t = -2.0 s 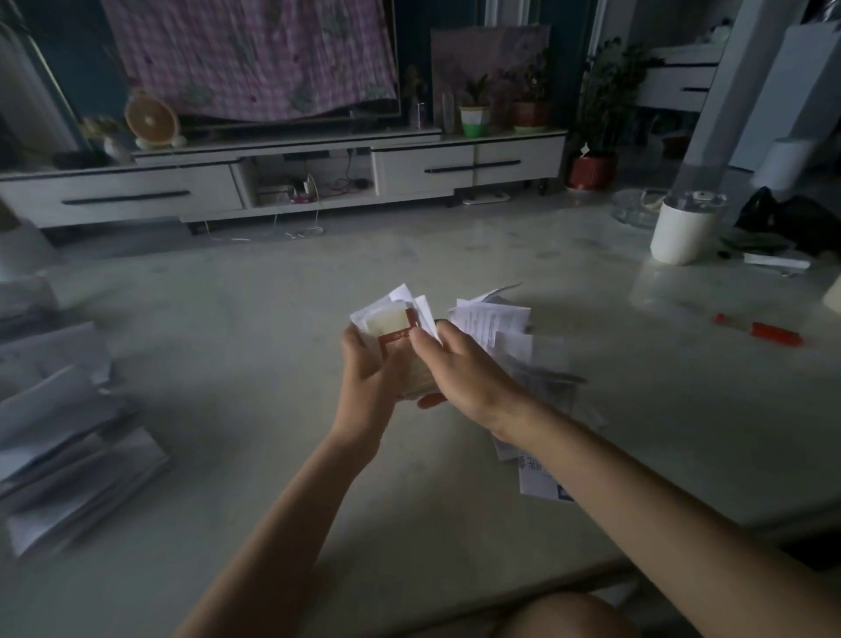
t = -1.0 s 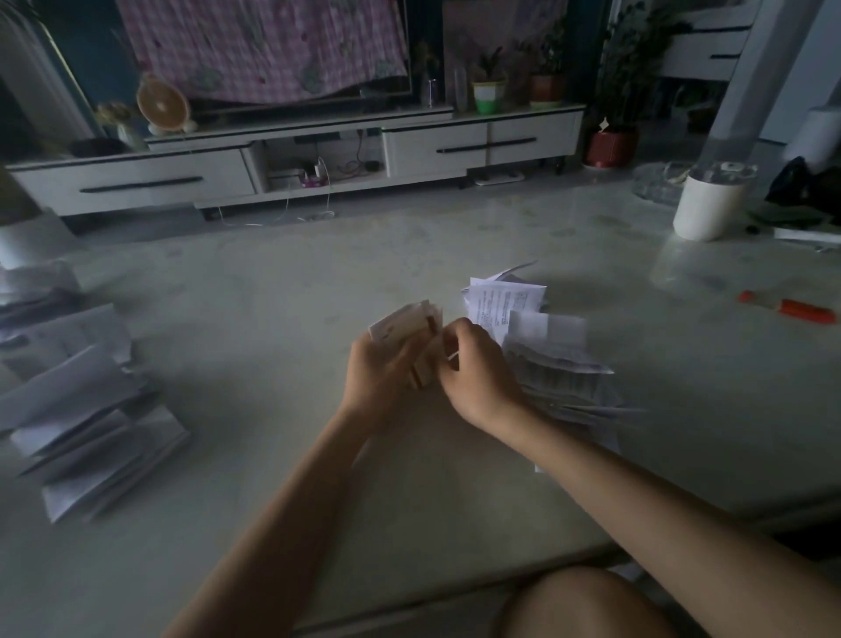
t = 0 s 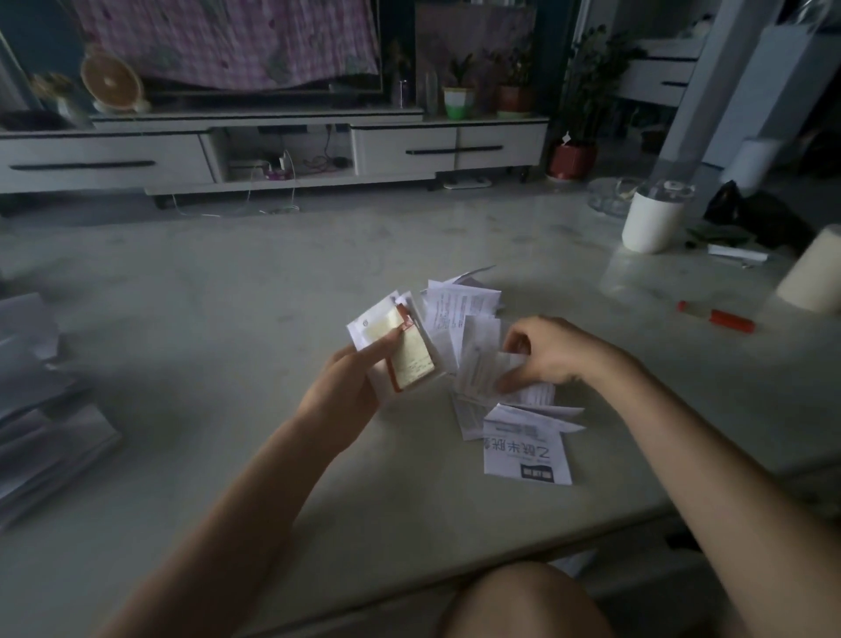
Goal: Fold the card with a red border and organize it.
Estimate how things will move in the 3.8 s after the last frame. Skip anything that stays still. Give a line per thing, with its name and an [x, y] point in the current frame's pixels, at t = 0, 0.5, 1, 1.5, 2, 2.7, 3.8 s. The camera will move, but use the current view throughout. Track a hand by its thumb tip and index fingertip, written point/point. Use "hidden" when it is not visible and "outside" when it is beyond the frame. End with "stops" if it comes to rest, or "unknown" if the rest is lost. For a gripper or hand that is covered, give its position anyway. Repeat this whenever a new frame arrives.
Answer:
stack of folded papers with red-bordered card: [397, 345] [391, 339] [373, 329] [376, 341] [375, 334] [390, 347] [385, 340]
folded white printed leaflet: [510, 378] [450, 315] hidden hidden hidden hidden hidden
folded off-white paper slip: hidden hidden hidden [500, 375] [500, 375] [503, 341] [423, 344]
left hand: [403, 333]/[418, 325] [393, 328]/[414, 313] [375, 325]/[349, 304] [384, 341]/[378, 332] [369, 322]/[371, 317] [383, 334]/[392, 331] [373, 318]/[408, 315]
right hand: [492, 389]/[502, 353] [442, 292]/[449, 284] [388, 321]/[387, 310] [385, 342]/[393, 331] [488, 286]/[487, 278] [501, 333]/[526, 344] [438, 321]/[458, 328]

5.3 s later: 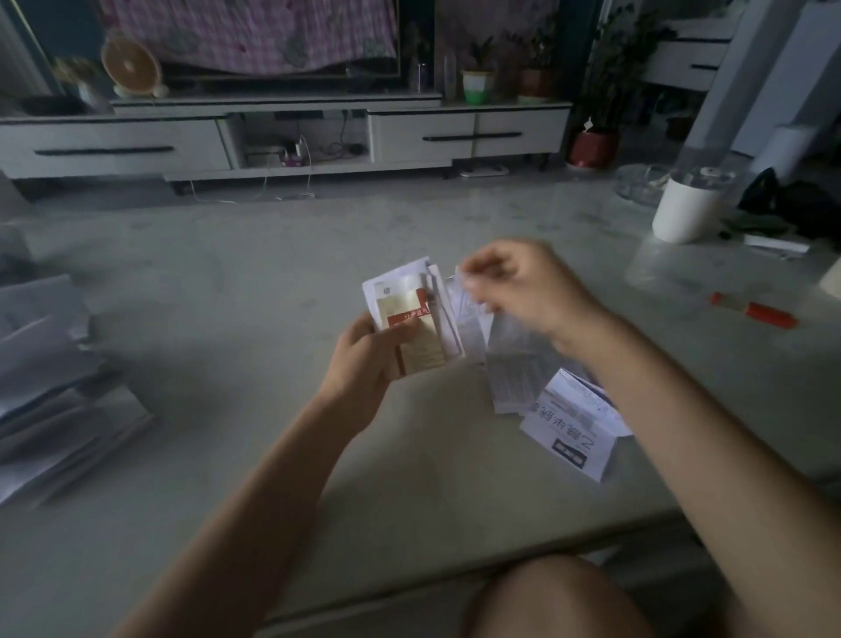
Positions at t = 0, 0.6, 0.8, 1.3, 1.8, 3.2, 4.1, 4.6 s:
stack of folded papers with red-bordered card: [414, 318] [404, 318] [406, 313] [405, 315] [408, 314] [426, 325] [436, 333] [441, 338]
folded white leaflet with black label: [576, 425] [576, 425] [576, 425] [576, 425] [576, 425] [576, 425] [579, 455] [524, 354]
creased white paper slip: [519, 339] [547, 265] [505, 245] [460, 251] [456, 288] [456, 315] hidden hidden
left hand: [417, 326]/[425, 311] [410, 318]/[419, 297] [410, 316]/[422, 298] [408, 309]/[422, 296] [417, 312]/[429, 307] [426, 319]/[448, 316] [432, 325]/[445, 313] [442, 331]/[462, 319]
right hand: [466, 283]/[460, 270] [564, 260]/[570, 251] [541, 257]/[544, 246] [497, 250]/[473, 247] [457, 278]/[486, 302] [445, 309]/[445, 307] [551, 444]/[564, 397] [502, 333]/[503, 331]

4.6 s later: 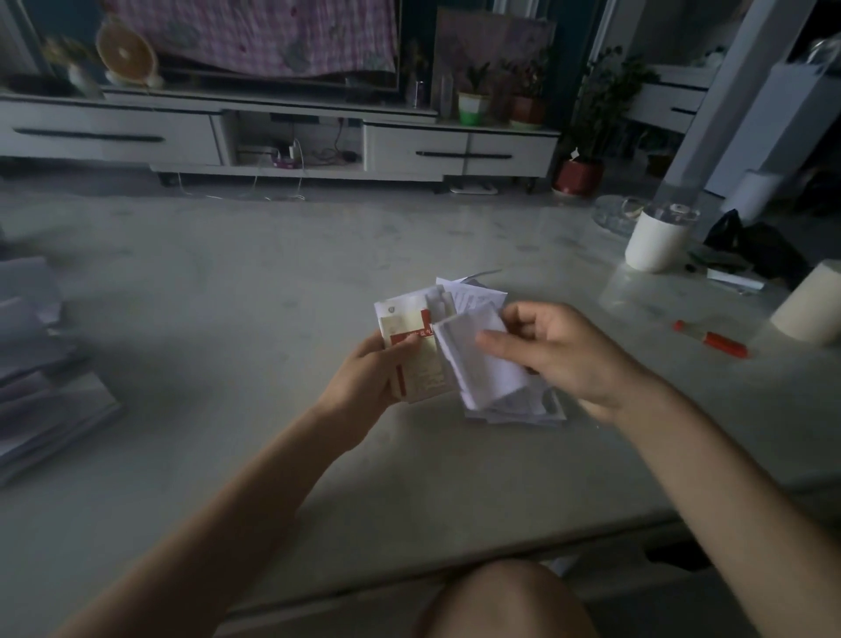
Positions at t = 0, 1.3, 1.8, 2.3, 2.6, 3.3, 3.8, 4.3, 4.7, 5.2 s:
stack of folded papers with red-bordered card: [415, 345] [363, 315] [384, 328] [394, 337] [398, 339] [399, 331] [401, 329] [387, 326] [391, 328] [415, 343]
folded white leaflet with black label: [481, 357] [372, 327] [395, 336] [396, 343] [398, 346] [390, 337] [396, 334] [388, 345] [394, 347] [426, 357]
folded white printed leaflet: [519, 403] [519, 403] [519, 403] [510, 399] [511, 376] [453, 316] [438, 313] hidden hidden hidden
left hand: [417, 338]/[436, 328] [364, 323]/[366, 309] [390, 325]/[403, 318] [386, 323]/[395, 319] [399, 344]/[411, 336] [394, 331]/[412, 310] [391, 317]/[399, 316] [382, 335]/[363, 334] [385, 340]/[371, 330] [414, 347]/[412, 324]
right hand: [472, 343]/[474, 342] [366, 312]/[390, 330] [484, 374]/[488, 356] [496, 409]/[497, 363] [505, 379]/[512, 359] [443, 316]/[451, 289] [431, 288]/[418, 313] [396, 333]/[395, 321] [402, 351]/[397, 331] [468, 354]/[470, 330]

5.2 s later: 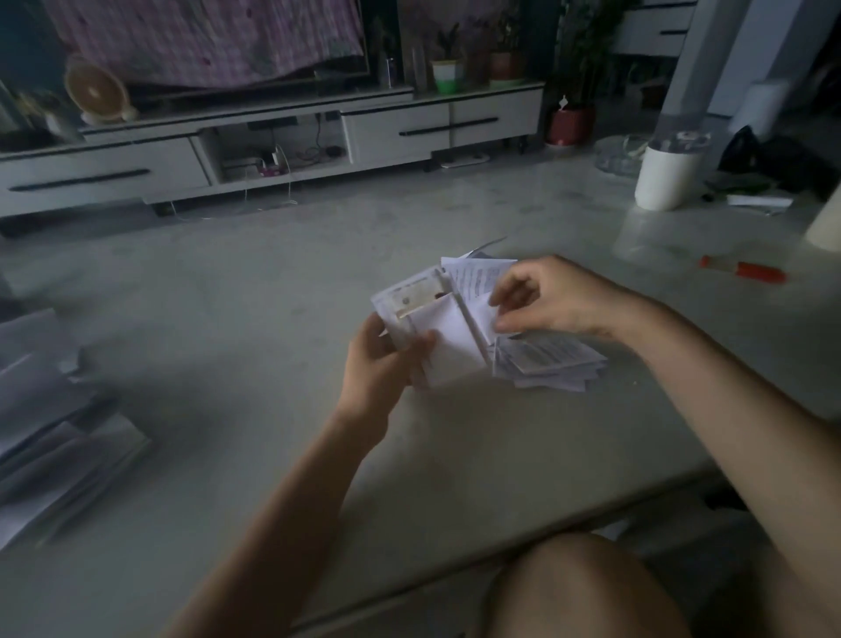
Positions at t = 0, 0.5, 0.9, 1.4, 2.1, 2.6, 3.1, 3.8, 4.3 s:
stack of folded papers with red-bordered card: [431, 329] [425, 336] [416, 341] [405, 320] [412, 316] [412, 327] [394, 321] [410, 327] [380, 410]
folded white printed leaflet: [555, 353] [565, 366] [458, 314] [406, 318] [420, 317] [414, 332] hidden hidden hidden
folded white printed leaflet: [552, 380] [552, 380] [552, 380] [552, 380] [552, 380] [545, 350] [414, 341] [415, 335] [364, 404]
left hand: [431, 333]/[424, 309] [426, 340]/[431, 322] [427, 342]/[443, 315] [412, 324]/[422, 309] [415, 316]/[402, 309] [414, 325]/[420, 308] [381, 305]/[418, 305] [421, 322]/[397, 312] [370, 409]/[350, 392]
right hand: [488, 330]/[485, 305] [545, 360]/[555, 345] [460, 306]/[473, 305] [417, 319]/[443, 291] [479, 298]/[480, 282] [531, 342]/[560, 338] [418, 334]/[443, 338] [413, 336]/[420, 314] [403, 408]/[371, 378]

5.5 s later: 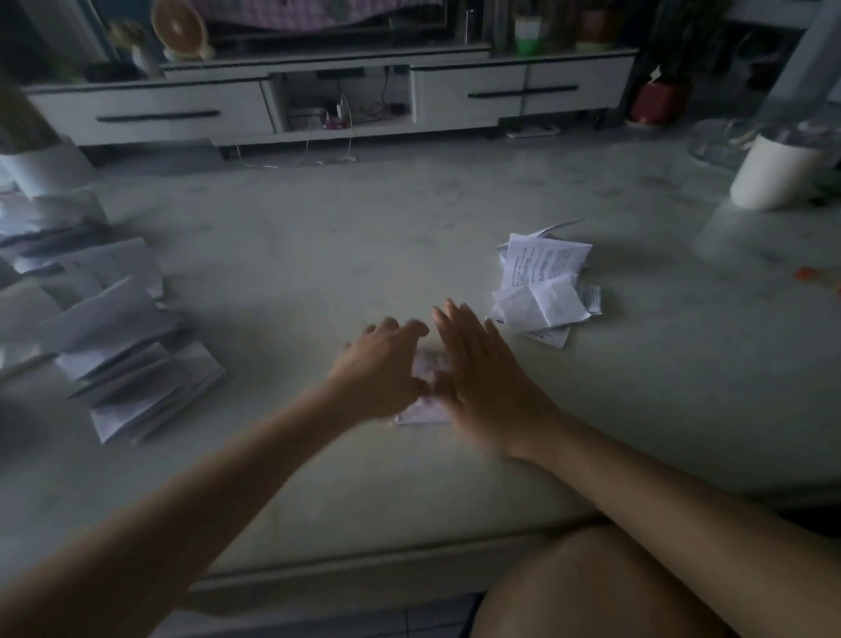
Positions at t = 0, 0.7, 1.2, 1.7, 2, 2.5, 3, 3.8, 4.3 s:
stack of folded papers with red-bordered card: [428, 392] [448, 386] [437, 344] [357, 255] [313, 223] [283, 215] stops
folded white printed leaflet: [428, 388] [448, 377] [430, 341] [340, 246] [295, 215] [265, 204] [259, 201] hidden hidden
folded white leaflet with lines of text: [544, 259] [544, 259] [544, 259] [544, 259] hidden hidden hidden [543, 255] [449, 238]
left hand: [434, 380]/[428, 327] [432, 383]/[430, 358] [408, 321]/[412, 320] [331, 254]/[320, 257] [277, 230]/[241, 223] [281, 233]/[251, 200] [292, 221]/[269, 189] [475, 280]/[471, 253] [454, 218]/[480, 246]
right hand: [434, 368]/[436, 305] [443, 360]/[450, 361] [440, 322]/[458, 329] [370, 262]/[364, 254] [325, 230]/[325, 222] [303, 209]/[325, 206] [310, 185]/[317, 180] [554, 249]/[569, 247] [457, 284]/[461, 271]

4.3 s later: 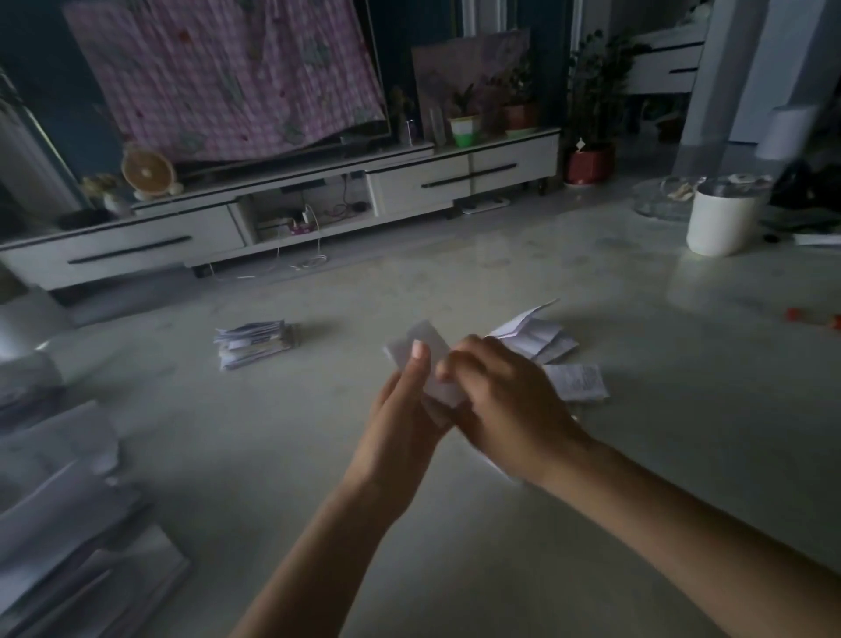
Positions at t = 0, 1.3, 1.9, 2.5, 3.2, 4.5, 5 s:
folded white leaflet with lines of text: [427, 364] [394, 397] [447, 409] [444, 406] hidden hidden hidden
folded plain white paper: [526, 329] [418, 390] [437, 406] [435, 403] hidden hidden hidden
folded white printed slip: hidden [537, 341] [557, 366] [484, 335] [434, 388] [413, 412] hidden
creased white paper slip: hidden hidden hidden hidden [532, 355] [453, 362] [411, 386]
left hand: [428, 343]/[462, 361] [417, 379]/[383, 355] [432, 402]/[448, 398] [426, 391]/[448, 388] [430, 387]/[449, 384] [415, 377]/[425, 381] [394, 373]/[402, 379]
right hand: [445, 403]/[447, 390] [423, 379]/[438, 341] [526, 351]/[587, 336] [488, 314]/[488, 296] [433, 369]/[455, 336] [454, 356]/[464, 312] [419, 403]/[423, 370]

